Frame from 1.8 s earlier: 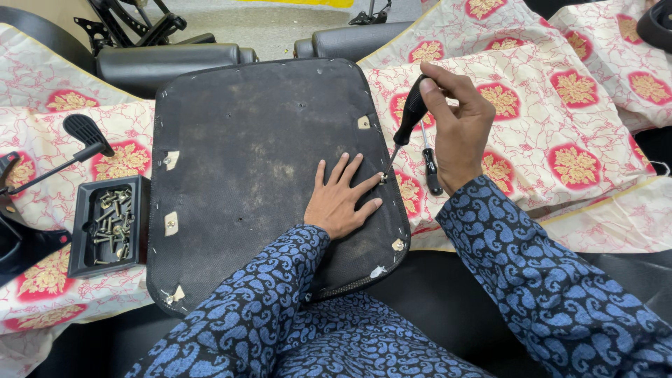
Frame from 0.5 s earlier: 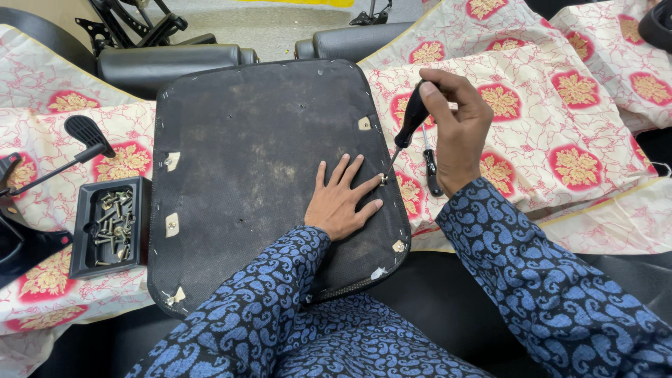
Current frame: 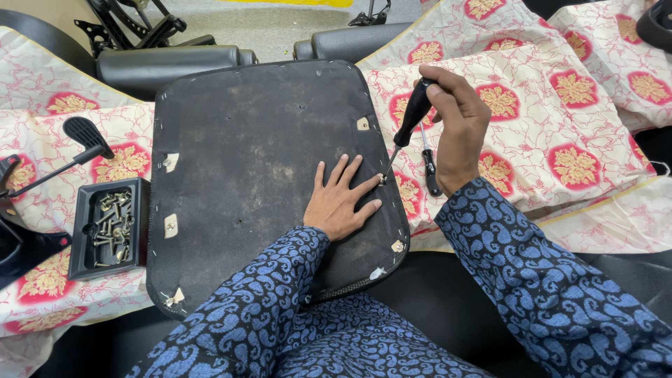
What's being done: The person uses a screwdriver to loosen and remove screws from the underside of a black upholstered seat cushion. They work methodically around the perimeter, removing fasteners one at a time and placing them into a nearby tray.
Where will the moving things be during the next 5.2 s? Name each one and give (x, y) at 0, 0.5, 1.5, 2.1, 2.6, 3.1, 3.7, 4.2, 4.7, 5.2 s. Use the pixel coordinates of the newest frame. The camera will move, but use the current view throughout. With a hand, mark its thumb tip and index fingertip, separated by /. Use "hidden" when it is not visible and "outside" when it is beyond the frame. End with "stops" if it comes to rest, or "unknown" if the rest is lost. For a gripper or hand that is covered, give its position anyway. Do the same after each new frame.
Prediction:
left hand: (379, 204)/(378, 177) (379, 204)/(378, 177) (378, 204)/(378, 177) (378, 204)/(378, 177) (381, 199)/(379, 178) (385, 186)/(379, 179) stops
right hand: (433, 92)/(425, 72) (417, 90)/(420, 74) (415, 93)/(422, 76) (414, 88)/(421, 75) (421, 89)/(421, 71) stops

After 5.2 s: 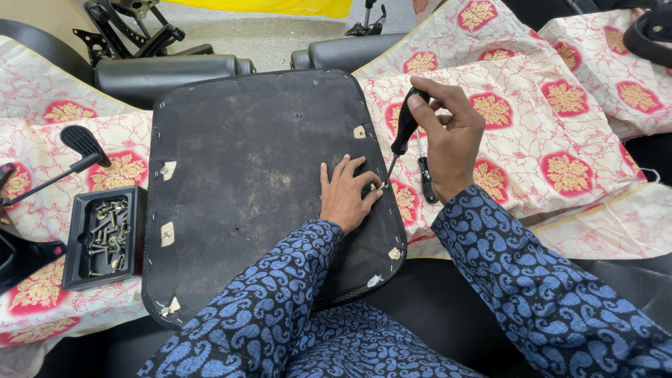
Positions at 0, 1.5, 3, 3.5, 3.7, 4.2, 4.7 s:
large black-handled screwdriver: (403, 136) (434, 132) (423, 162) stops
right hand: (413, 103)/(414, 84) (477, 93)/(480, 83) (384, 174)/(389, 176) (379, 181)/(380, 175) (381, 184)/(379, 179) (382, 184)/(381, 176) (386, 186)/(381, 175)

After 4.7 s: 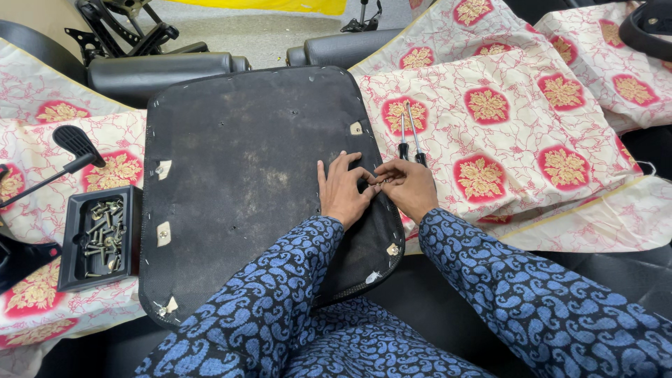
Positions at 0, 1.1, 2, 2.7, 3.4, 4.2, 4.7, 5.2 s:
large black-handled screwdriver: (420, 156) (420, 156) (420, 156) (420, 156) (420, 156) (420, 156) (419, 142) (408, 170)
brass-coloured screw: (377, 184) (376, 181) (264, 158) (87, 215) hidden hidden hidden hidden
left hand: (378, 189)/(371, 185) (374, 183)/(371, 180) (260, 165)/(256, 160) (85, 217)/(84, 215) (155, 172)/(145, 172) (360, 221)/(347, 181) (357, 215)/(344, 178) (375, 244)/(361, 192)
right hand: (383, 182)/(378, 171) (380, 180)/(379, 163) (363, 169)/(358, 163) (352, 177)/(348, 171) (356, 174)/(352, 168) (394, 178)/(411, 165) (444, 132)/(455, 128) (426, 138)/(434, 114)

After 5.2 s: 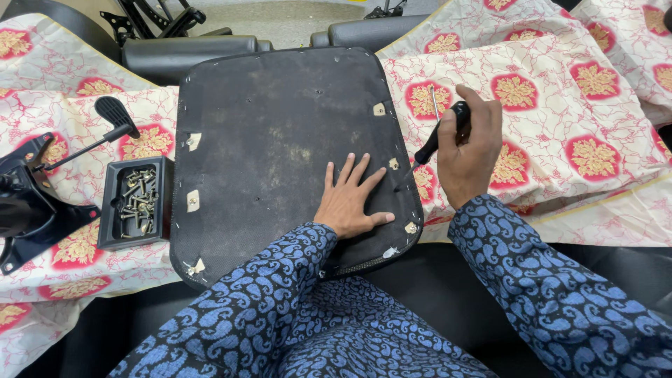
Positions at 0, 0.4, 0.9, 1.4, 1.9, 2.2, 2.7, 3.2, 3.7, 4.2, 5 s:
large black-handled screwdriver: (432, 145) (432, 156) (457, 195) (447, 202) (445, 199) (446, 207) stops
left hand: (393, 221)/(382, 170) (406, 238)/(400, 184) (408, 235)/(414, 221) stops
right hand: (452, 112)/(462, 89) (426, 143)/(469, 98) (455, 175)/(496, 142) (442, 179)/(471, 150) (447, 170)/(462, 148) (454, 175)/(461, 162) (465, 178)/(464, 162) (466, 179)/(465, 166) (477, 176)/(476, 163) (468, 180)/(467, 160) (462, 164)/(472, 160)

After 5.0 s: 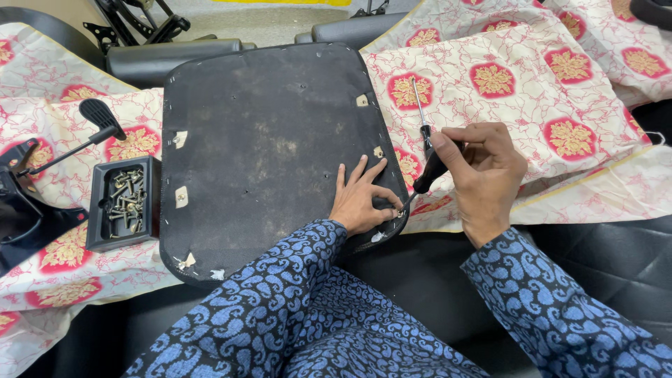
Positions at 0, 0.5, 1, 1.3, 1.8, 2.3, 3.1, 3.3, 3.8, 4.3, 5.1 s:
right hand: (438, 139)/(447, 135) (441, 141)/(446, 131) (445, 139)/(448, 134) (455, 142)/(447, 132) (452, 140)/(450, 130) (457, 141)/(458, 131) (451, 142)/(456, 131) (461, 143)/(455, 130) (462, 142)/(454, 127) (461, 141)/(455, 128) (458, 134)/(459, 122)

